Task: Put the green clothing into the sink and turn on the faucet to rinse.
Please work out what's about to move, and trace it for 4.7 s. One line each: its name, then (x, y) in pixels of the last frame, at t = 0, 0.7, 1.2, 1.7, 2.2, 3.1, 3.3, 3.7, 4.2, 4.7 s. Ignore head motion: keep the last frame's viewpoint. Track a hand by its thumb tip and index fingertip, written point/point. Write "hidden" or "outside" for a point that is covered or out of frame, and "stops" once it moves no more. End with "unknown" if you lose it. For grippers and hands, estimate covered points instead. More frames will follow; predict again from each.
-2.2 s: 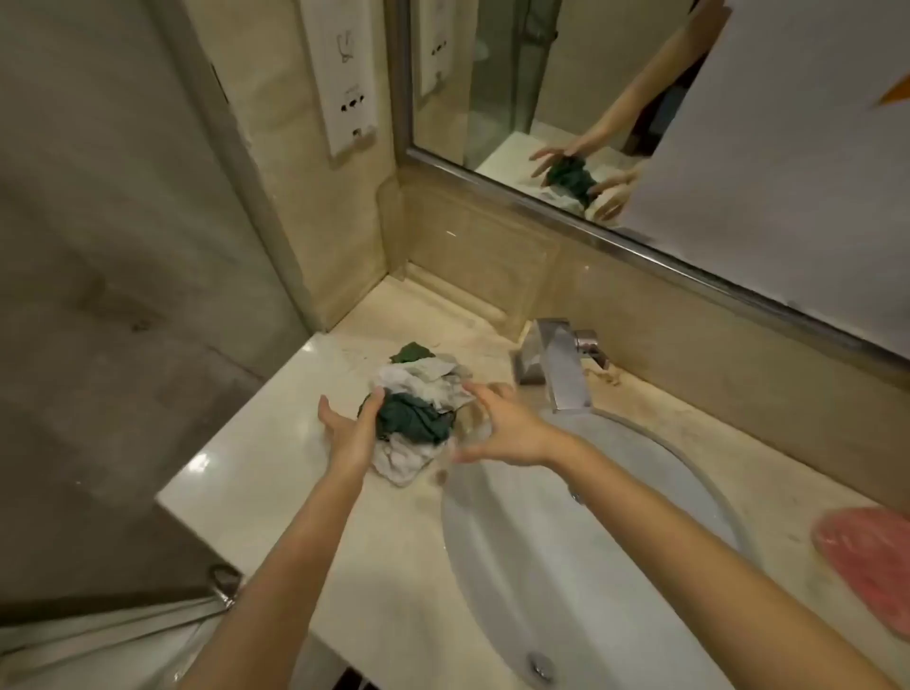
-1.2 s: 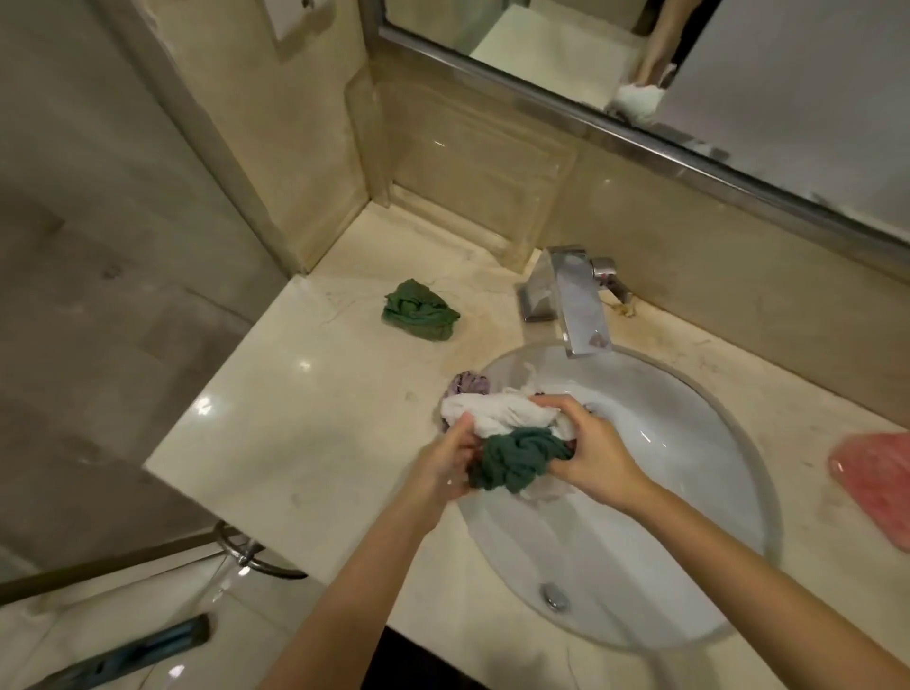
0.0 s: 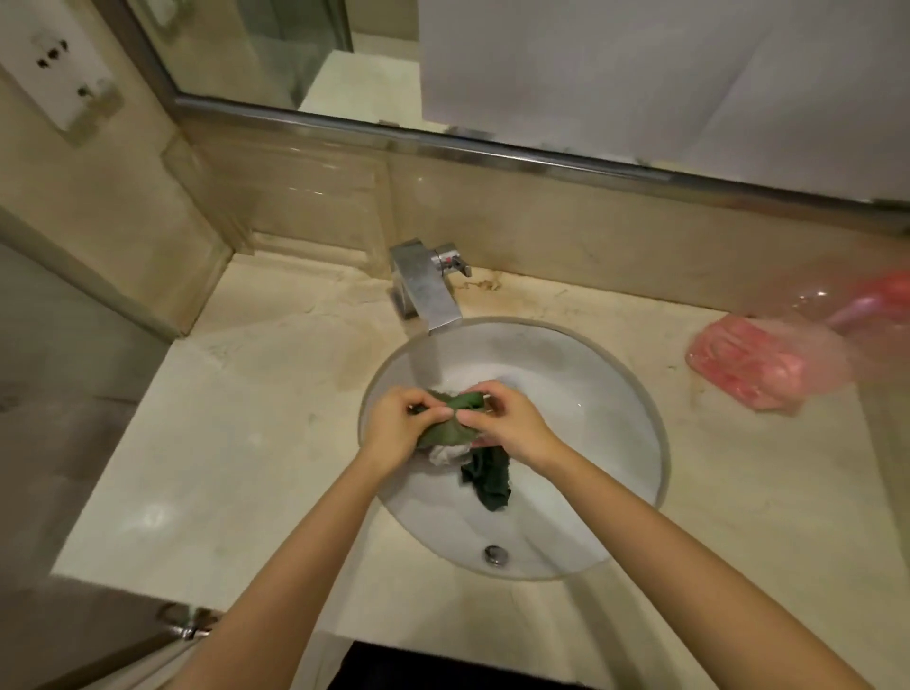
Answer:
green cloth: (451, 420) (542, 479) (593, 435) (694, 390) (843, 386) (879, 339) (897, 342) (904, 312) (904, 320) (880, 312)
white cloth with flower print: (449, 454) (449, 454) (537, 405) (529, 404) stops
left hand: (448, 412)/(448, 415) (483, 497)/(436, 429) (573, 378)/(571, 354) (634, 392)/(641, 361) (742, 365)/(739, 300) (846, 262)/(835, 277) (867, 263)/(849, 280) (887, 242)/(867, 260) (887, 252)/(873, 277) (836, 244)/(822, 265)
right hand: (455, 415)/(459, 398) (540, 455)/(549, 468) (589, 424)/(594, 429) (642, 356)/(641, 358) (750, 340)/(751, 343) outside outside/(900, 262) outside outside outside/(906, 273)

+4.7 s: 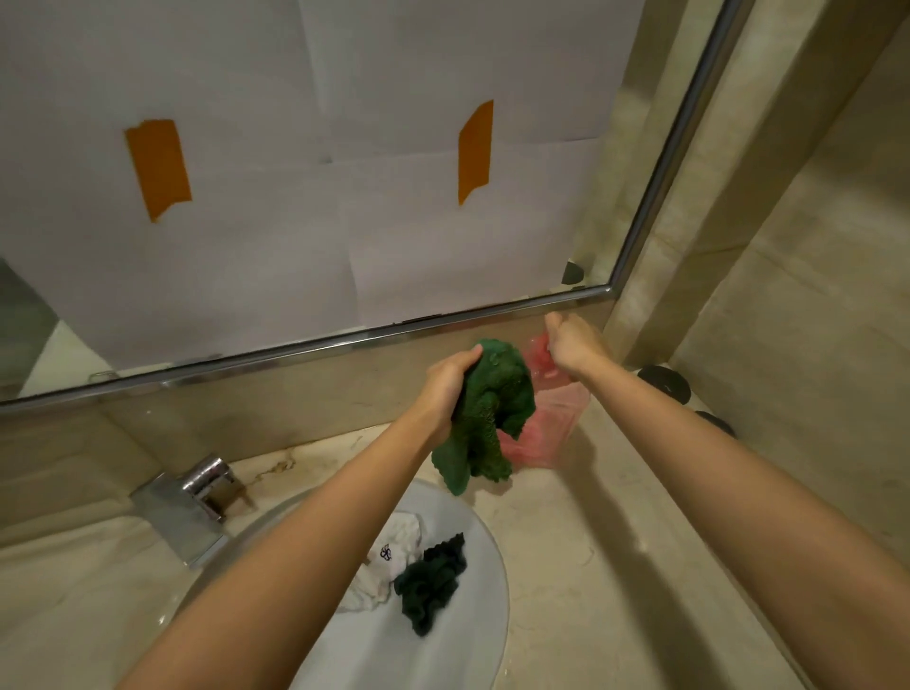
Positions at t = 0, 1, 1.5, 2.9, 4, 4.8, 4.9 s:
green cloth: (485, 410) (261, 598) (256, 600) (269, 603) (272, 597) (266, 613) (262, 617)
white cloth with flower print: (384, 561) (384, 561) (384, 561) (384, 561) (384, 561) (384, 561) (349, 571)
chrome faucet handle: (210, 477) (211, 474) (210, 470) (214, 438) (212, 445) (207, 453) (207, 453)
left hand: (482, 349)/(491, 361) (234, 558)/(259, 557) (215, 552)/(240, 543) (229, 561)/(250, 550) (235, 553)/(252, 543) (233, 569)/(251, 561) (231, 573)/(248, 568)
right hand: (553, 320)/(546, 343) (237, 490)/(232, 468) (202, 452)/(198, 447) (205, 428)/(205, 421) (207, 431)/(208, 431) (278, 516)/(289, 504) (328, 602)/(320, 561)

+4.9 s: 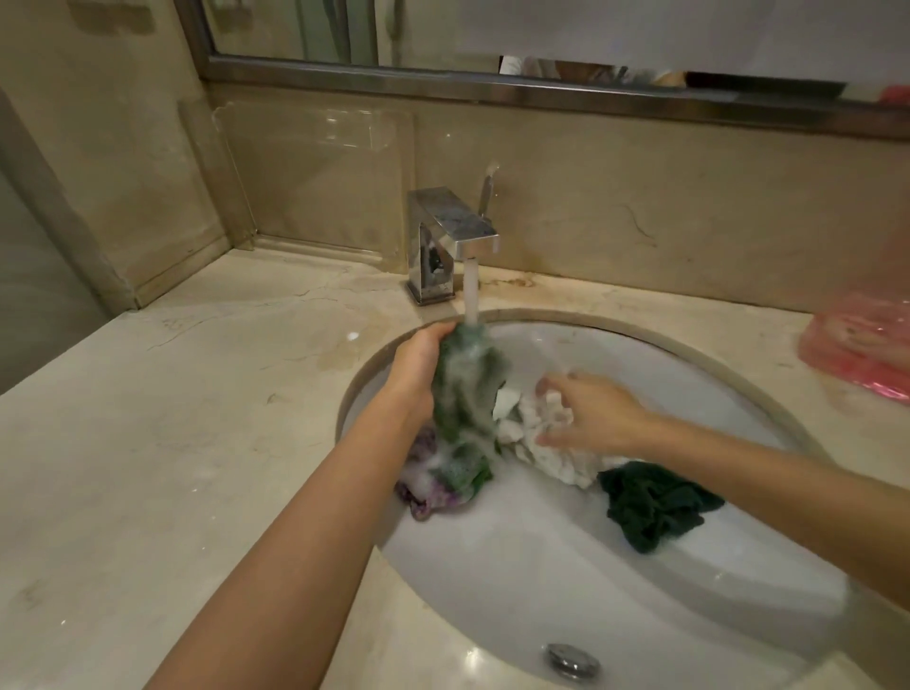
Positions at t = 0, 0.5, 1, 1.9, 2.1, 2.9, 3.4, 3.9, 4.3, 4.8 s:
green cloth: (466, 398) (466, 407) (464, 407) (455, 386) (457, 383) (488, 415) (480, 409) (475, 400) (473, 390) (483, 381)
dark teal cloth: (654, 504) (654, 504) (643, 508) (559, 396) stops
white cloth with flower print: (552, 434) (587, 413) (589, 436) stops
purple patterned cloth: (429, 481) (429, 481) (429, 481) (433, 483) (444, 478) (573, 503) stops
chrome faucet handle: (486, 192) (486, 192) (486, 192) (486, 192) (486, 192) (486, 192) (486, 192) (486, 192) (494, 197) (496, 226)
left hand: (458, 327)/(475, 334) (460, 330)/(473, 336) (456, 333)/(470, 341) (447, 321)/(468, 330) (451, 320)/(473, 330) (450, 311)/(480, 322) (444, 290)/(480, 295) (427, 287)/(471, 294) (429, 285)/(472, 296) (445, 280)/(499, 304)
right hand: (535, 433)/(536, 389) (520, 411)/(508, 386) (636, 522)/(618, 449) (430, 515)/(454, 453) (454, 476)/(462, 445) (537, 373)/(541, 337) (515, 211)/(517, 202) (514, 160)/(482, 179) (515, 173)/(490, 175) (517, 270)/(497, 283)

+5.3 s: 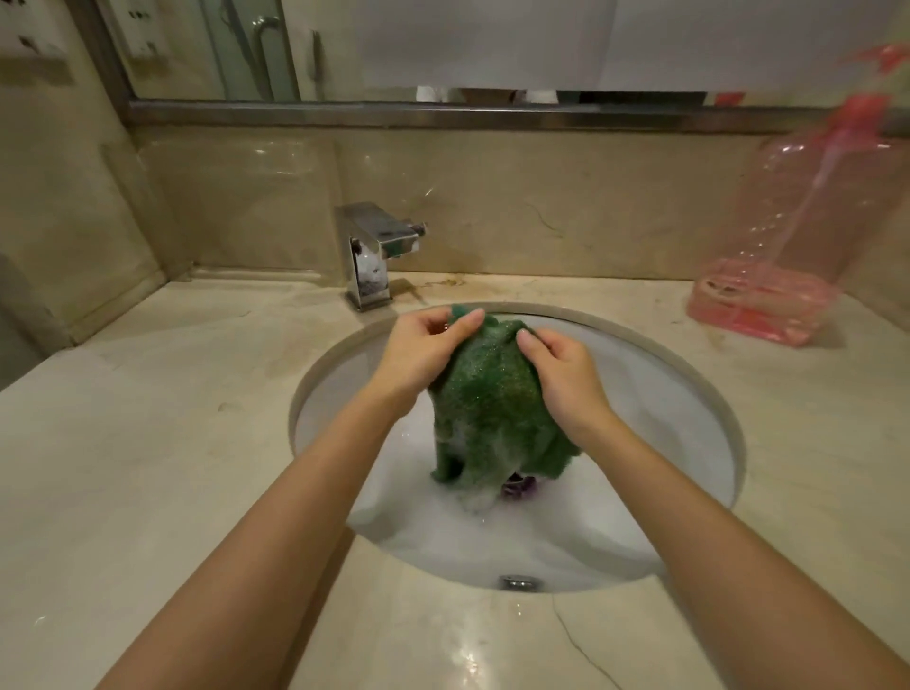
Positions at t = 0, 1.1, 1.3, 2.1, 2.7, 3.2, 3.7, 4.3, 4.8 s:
green cloth: (491, 401) (498, 447) (499, 444) (502, 423) (518, 410) (491, 477) (492, 473) (504, 430) (525, 420)
left hand: (482, 311)/(485, 328) (512, 361)/(534, 374) (521, 359)/(536, 379) (508, 343)/(521, 359) (504, 322)/(506, 359) (499, 353)/(514, 374) (491, 354)/(501, 373) (491, 329)/(512, 363) (517, 344)/(522, 384)
right hand: (517, 330)/(498, 347) (512, 329)/(511, 374) (513, 328)/(507, 367) (525, 352)/(495, 374) (563, 318)/(583, 371) (489, 339)/(502, 393) (476, 345)/(484, 391) (525, 336)/(507, 356) (563, 316)/(565, 367)

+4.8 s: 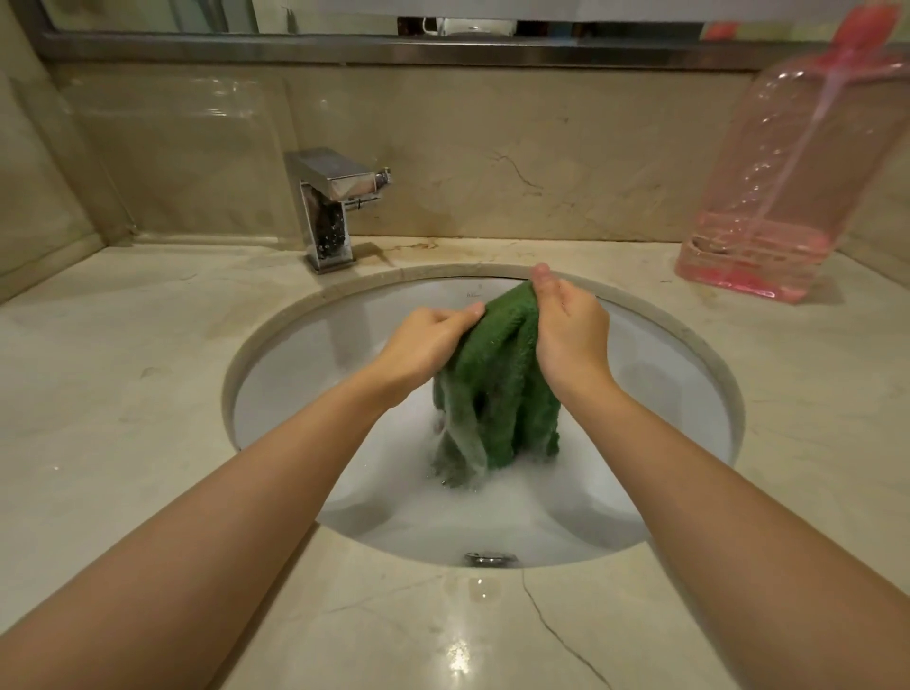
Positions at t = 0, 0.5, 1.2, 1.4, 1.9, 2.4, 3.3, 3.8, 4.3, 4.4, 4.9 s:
green cloth: (498, 381) (484, 412) (470, 431) (461, 437) (493, 385) (473, 396) (475, 444) (458, 452) (490, 396) (490, 393) (508, 377)
left hand: (488, 296)/(495, 341) (482, 287)/(516, 307) (465, 304)/(489, 325) (465, 307)/(485, 331) (459, 296)/(462, 360) (468, 285)/(464, 305) (465, 298)/(487, 319) (461, 318)/(479, 335) (476, 292)/(509, 329) (462, 286)/(475, 314) (489, 301)/(511, 362)
right hand: (539, 261)/(541, 318) (493, 270)/(489, 313) (462, 288)/(462, 336) (445, 292)/(443, 327) (563, 263)/(546, 289) (472, 301)/(460, 355) (469, 282)/(453, 325) (450, 288)/(455, 350) (500, 274)/(495, 321) (493, 280)/(492, 307) (516, 270)/(499, 293)

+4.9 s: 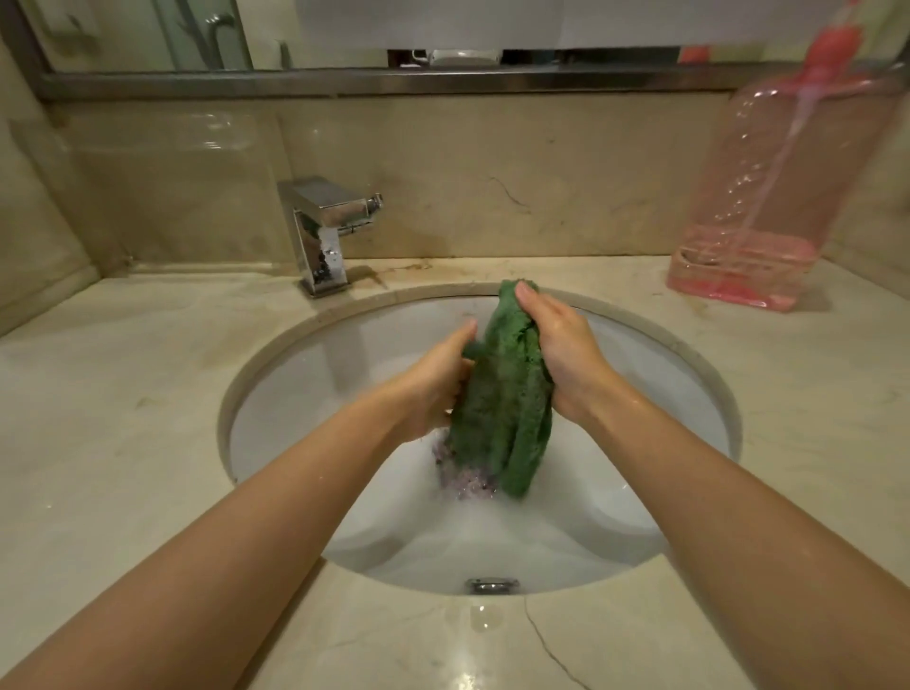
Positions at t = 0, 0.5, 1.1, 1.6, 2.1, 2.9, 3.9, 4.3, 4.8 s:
green cloth: (505, 396) (485, 406) (468, 463) (475, 463) (500, 394) (465, 386) (502, 387) (459, 425) (469, 408)
left hand: (483, 320)/(507, 380) (466, 306)/(481, 332) (456, 337)/(471, 349) (455, 338)/(480, 347) (507, 325)/(507, 380) (436, 341)/(422, 367) (473, 309)/(498, 327) (454, 312)/(477, 332) (470, 331)/(495, 345)
right hand: (508, 289)/(493, 312) (511, 306)/(499, 337) (451, 312)/(447, 356) (455, 309)/(459, 365) (559, 289)/(526, 315) (485, 362)/(483, 368) (495, 289)/(504, 326) (456, 308)/(458, 350) (468, 303)/(479, 335)

